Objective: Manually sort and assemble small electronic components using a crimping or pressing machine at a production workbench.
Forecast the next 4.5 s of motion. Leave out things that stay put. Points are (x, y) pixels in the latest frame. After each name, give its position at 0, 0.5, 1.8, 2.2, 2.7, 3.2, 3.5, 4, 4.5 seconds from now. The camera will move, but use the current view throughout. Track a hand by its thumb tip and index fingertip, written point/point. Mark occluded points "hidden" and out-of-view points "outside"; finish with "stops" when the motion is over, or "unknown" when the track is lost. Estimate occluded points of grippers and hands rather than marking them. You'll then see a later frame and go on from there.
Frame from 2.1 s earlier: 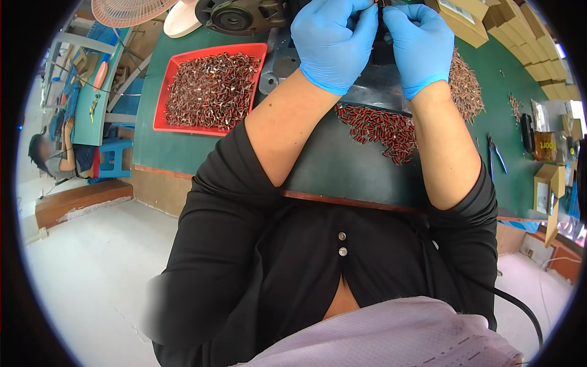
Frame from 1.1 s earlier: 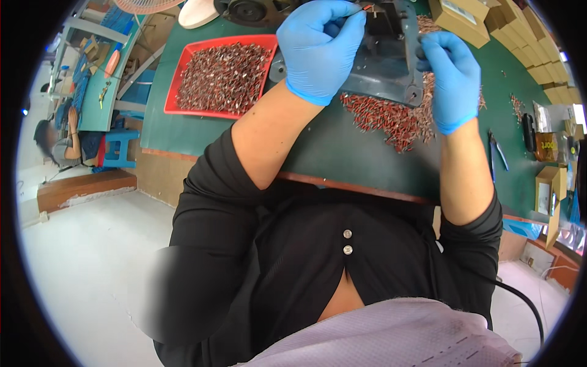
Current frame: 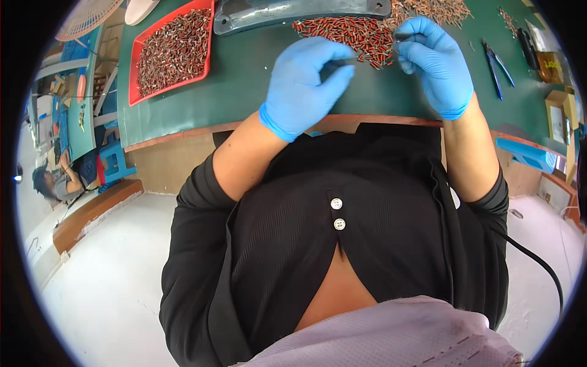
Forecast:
small component with wire leads: (396, 39) (362, 60) (339, 73) (350, 59) (319, 70) hidden hidden hidden hidden
small red sleeve: hidden hidden hidden (308, 27) (307, 78) hidden hidden hidden hidden
left hand: (342, 68)/(344, 55) (356, 77)/(354, 55) (301, 31)/(299, 30) (308, 30)/(305, 24) (306, 88)/(302, 75) (243, 186)/(234, 178) (249, 225)/(236, 215) (247, 223)/(234, 216) (265, 219)/(251, 217)
right hand: (406, 47)/(403, 41) (378, 61)/(369, 47) (349, 77)/(348, 70) (356, 68)/(354, 59) (327, 70)/(333, 63) (297, 164)/(298, 161) (274, 197)/(276, 196) (274, 198)/(273, 202) (291, 196)/(288, 199)

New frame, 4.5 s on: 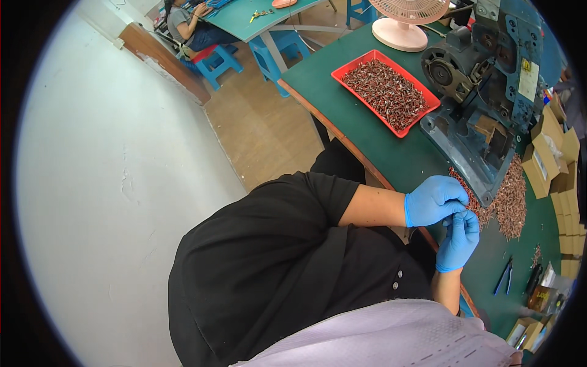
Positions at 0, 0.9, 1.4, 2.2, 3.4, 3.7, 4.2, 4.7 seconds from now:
small component with wire leads: hidden (523, 137) (523, 113) (522, 112) hidden hidden hidden hidden
left hand: (459, 210)/(462, 203) (517, 122)/(517, 118) (523, 114)/(523, 112) (522, 112)/(522, 112) (438, 105)/(437, 99) (459, 154)/(465, 149) (457, 167)/(461, 163) (439, 167)/(438, 164)
right hand: (458, 213)/(454, 213) (522, 143)/(521, 143) (521, 117)/(521, 121) (521, 116)/(520, 120) (506, 208)/(509, 205) (505, 210)/(508, 205) (504, 201)/(504, 199) (500, 215)/(502, 213)

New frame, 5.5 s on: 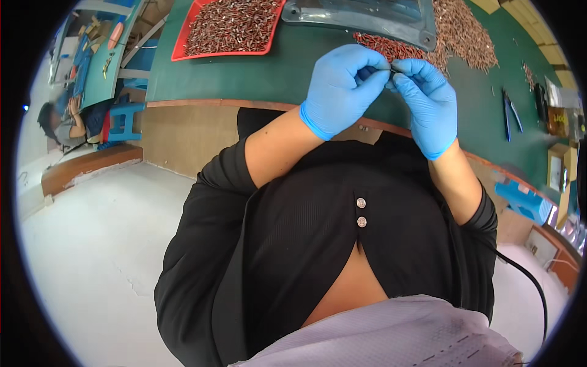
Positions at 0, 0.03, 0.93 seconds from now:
small component with wire leads: (393, 71) (394, 74) (393, 83)
left hand: (384, 78)/(385, 71) (387, 80)/(388, 73) (382, 48)/(383, 42)
right hand: (399, 79)/(394, 67) (399, 81)/(396, 69) (400, 86)/(401, 83)

